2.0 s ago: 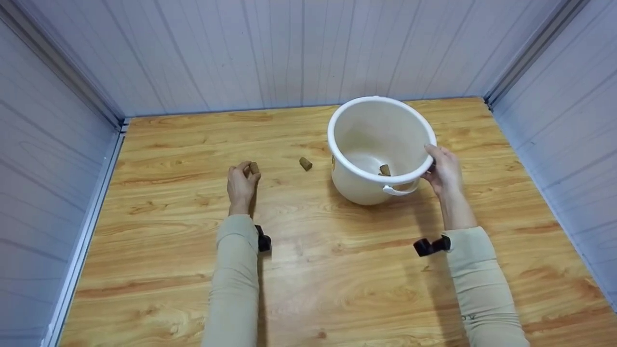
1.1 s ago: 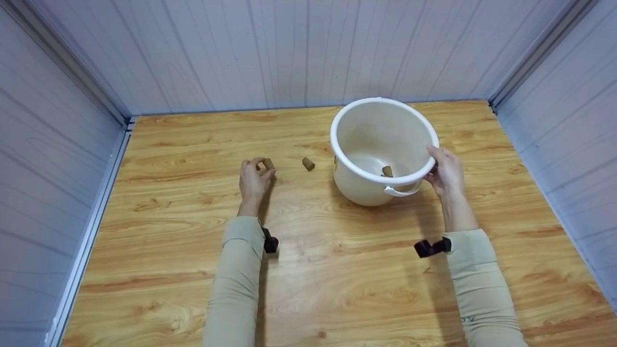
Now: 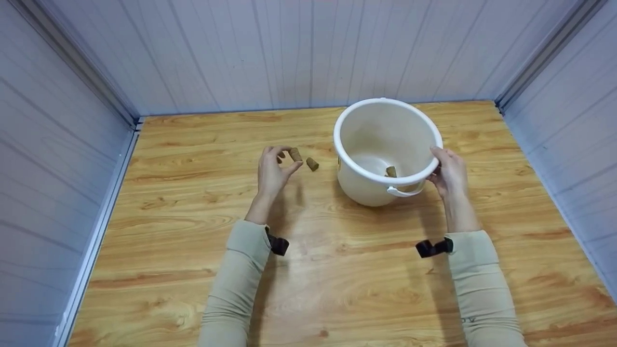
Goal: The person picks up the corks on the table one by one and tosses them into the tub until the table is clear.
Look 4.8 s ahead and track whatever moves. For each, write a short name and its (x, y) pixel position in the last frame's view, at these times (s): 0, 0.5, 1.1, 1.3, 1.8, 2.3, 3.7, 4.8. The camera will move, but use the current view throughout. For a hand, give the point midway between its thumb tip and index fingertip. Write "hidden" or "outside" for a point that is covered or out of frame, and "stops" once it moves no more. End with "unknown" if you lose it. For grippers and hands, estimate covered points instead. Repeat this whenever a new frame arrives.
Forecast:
brown cork: (295, 155) (308, 155) (333, 154) (341, 153) (360, 146) (369, 142) hidden (388, 176)
left hand: (294, 154) (308, 154) (334, 154) (342, 152) (359, 146) (368, 141) (332, 132) (312, 145)

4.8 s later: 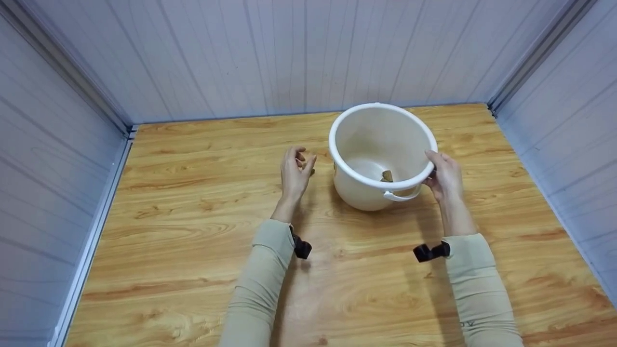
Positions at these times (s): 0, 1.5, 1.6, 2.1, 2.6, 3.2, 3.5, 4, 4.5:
brown cork: (310, 171) (310, 171) (310, 171) (307, 168) (308, 168) (308, 169) (308, 168) (310, 162) (315, 156)
left hand: (308, 151) (304, 164) (305, 164) (309, 170) (309, 171) (310, 170) (310, 169) (311, 163) (313, 154)

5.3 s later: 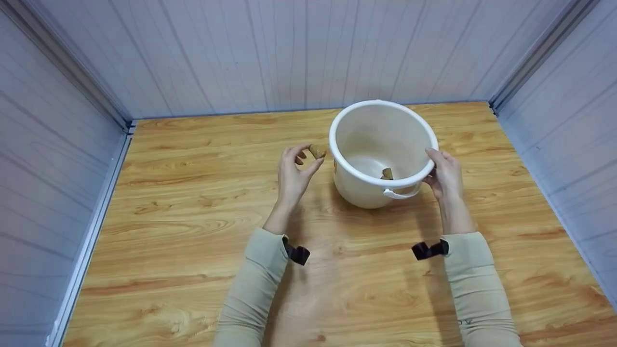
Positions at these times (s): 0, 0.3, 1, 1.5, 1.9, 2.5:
brown cork: (317, 151) (322, 152) (354, 152) (372, 144) (369, 156) (366, 172)
left hand: (315, 151) (320, 151) (352, 150) (369, 144) stops

